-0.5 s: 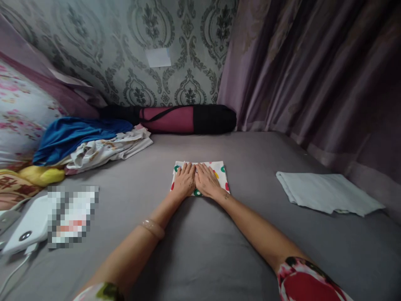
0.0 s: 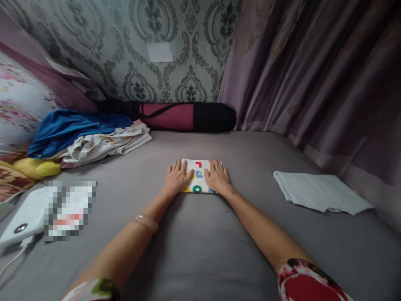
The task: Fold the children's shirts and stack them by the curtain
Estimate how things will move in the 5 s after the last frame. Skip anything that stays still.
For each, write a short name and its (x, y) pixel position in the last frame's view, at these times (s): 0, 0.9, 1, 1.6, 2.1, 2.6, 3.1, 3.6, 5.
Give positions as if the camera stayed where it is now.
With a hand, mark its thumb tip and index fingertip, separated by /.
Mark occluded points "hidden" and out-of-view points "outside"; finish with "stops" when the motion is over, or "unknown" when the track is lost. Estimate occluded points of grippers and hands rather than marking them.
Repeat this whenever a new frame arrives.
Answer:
left hand: (193, 171)/(186, 161) (195, 175)/(192, 167) (195, 176)/(191, 167) (187, 182)/(188, 170) (193, 169)/(193, 162) (193, 169)/(193, 162) (189, 165)/(190, 160) (194, 171)/(194, 164) (187, 165)/(185, 158)
right hand: (206, 170)/(211, 161) (200, 174)/(205, 165) (200, 175)/(205, 165) (210, 179)/(211, 168) (203, 169)/(203, 161) (197, 170)/(198, 161) (189, 176)/(190, 163) (197, 171)/(198, 162) (202, 167)/(205, 157)

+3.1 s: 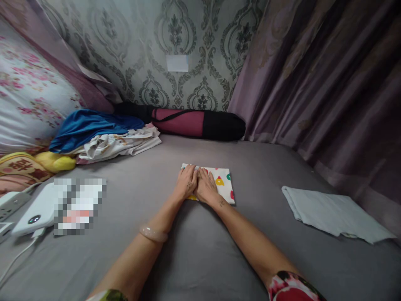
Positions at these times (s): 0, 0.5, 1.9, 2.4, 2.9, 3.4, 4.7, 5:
white child's shirt with colorful letters: (207, 183) (207, 183) (207, 183) (207, 183) (207, 183) (204, 184) (210, 154) (205, 175)
left hand: (195, 172)/(196, 167) (200, 178)/(200, 172) (194, 172)/(192, 165) (197, 176)/(196, 169) (188, 172)/(189, 166) (190, 170)/(188, 165) (190, 151)/(191, 147) (182, 180)/(190, 182)
right hand: (194, 183)/(196, 170) (203, 179)/(205, 170) (208, 176)/(212, 165) (208, 177)/(214, 168) (219, 174)/(217, 169) (219, 175)/(217, 170) (235, 160)/(229, 154) (229, 186)/(215, 186)

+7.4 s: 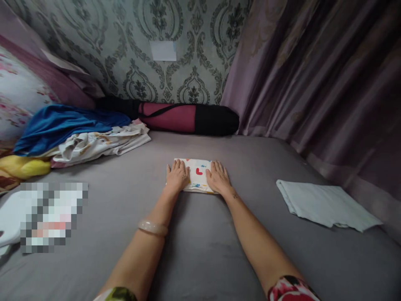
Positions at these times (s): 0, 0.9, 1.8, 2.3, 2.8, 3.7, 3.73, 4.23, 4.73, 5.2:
left hand: (188, 168)/(184, 163) (172, 166)/(175, 158) (165, 163)/(169, 156) (177, 163)/(181, 155) (194, 172)/(193, 164) (189, 168)/(184, 162) (189, 168)/(184, 162) (185, 168)/(184, 164) (173, 171)/(171, 173) (174, 175)/(171, 173)
right hand: (208, 171)/(213, 162) (189, 169)/(194, 160) (167, 171)/(174, 161) (191, 162)/(194, 155) (197, 173)/(197, 163) (209, 169)/(215, 162) (209, 169)/(215, 162) (213, 167)/(212, 162) (220, 173)/(222, 175) (218, 176)/(218, 175)

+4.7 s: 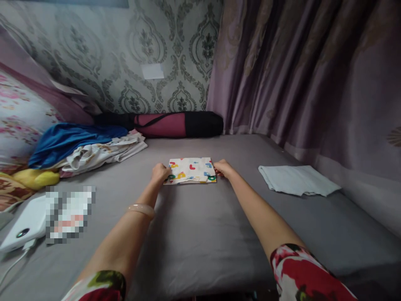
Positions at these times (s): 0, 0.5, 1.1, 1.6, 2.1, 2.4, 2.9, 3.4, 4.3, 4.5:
white child's shirt with colorful letters: (190, 171) (190, 170) (197, 169) (250, 168) (304, 174) (308, 173) (306, 175) (300, 176) (285, 171) (285, 171)
right hand: (210, 166)/(212, 168) (208, 168)/(209, 168) (214, 169)/(213, 169) (267, 166)/(266, 167) (319, 172)/(315, 172) (322, 169)/(317, 167) (320, 175)/(317, 174) (306, 169)/(303, 166) (276, 172)/(272, 167) unknown

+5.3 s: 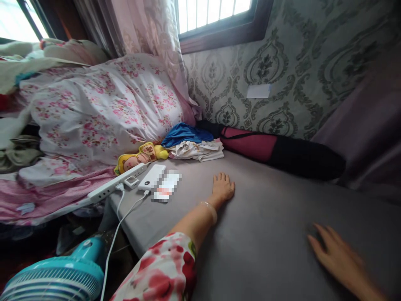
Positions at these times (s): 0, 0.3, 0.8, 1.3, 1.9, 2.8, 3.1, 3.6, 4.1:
blue Pepsi T-shirt: (185, 135) (185, 135) (185, 135) (187, 134) (196, 133) (243, 172) (251, 177) (304, 200) (274, 233)
left hand: (234, 183)/(227, 176) (234, 183)/(228, 176) (212, 165)/(216, 165) (182, 141)/(181, 142) (192, 127)/(193, 123) (264, 183)/(278, 180) (258, 181)/(266, 166) (249, 176)/(254, 173) (257, 183)/(254, 184)

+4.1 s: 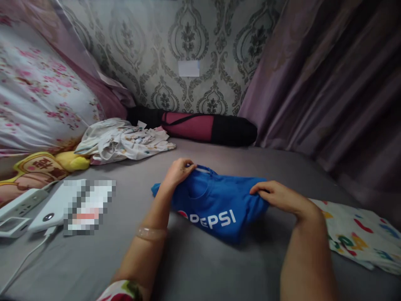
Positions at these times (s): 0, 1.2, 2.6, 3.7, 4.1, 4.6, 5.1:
blue Pepsi T-shirt: (213, 205) (210, 205) (208, 205) (208, 189) (225, 171) (230, 166) (216, 186)
left hand: (197, 165)/(196, 166) (219, 175)/(220, 178) (188, 187)/(188, 184) (184, 158)/(184, 155) (179, 107)/(174, 123) (172, 78)/(159, 99) (185, 133)/(184, 134)
right hand: (261, 191)/(252, 194) (223, 176)/(219, 173) (223, 177)/(220, 180) (245, 159)/(239, 158) (298, 120)/(282, 115) (313, 87)/(289, 88) (267, 145)/(261, 145)

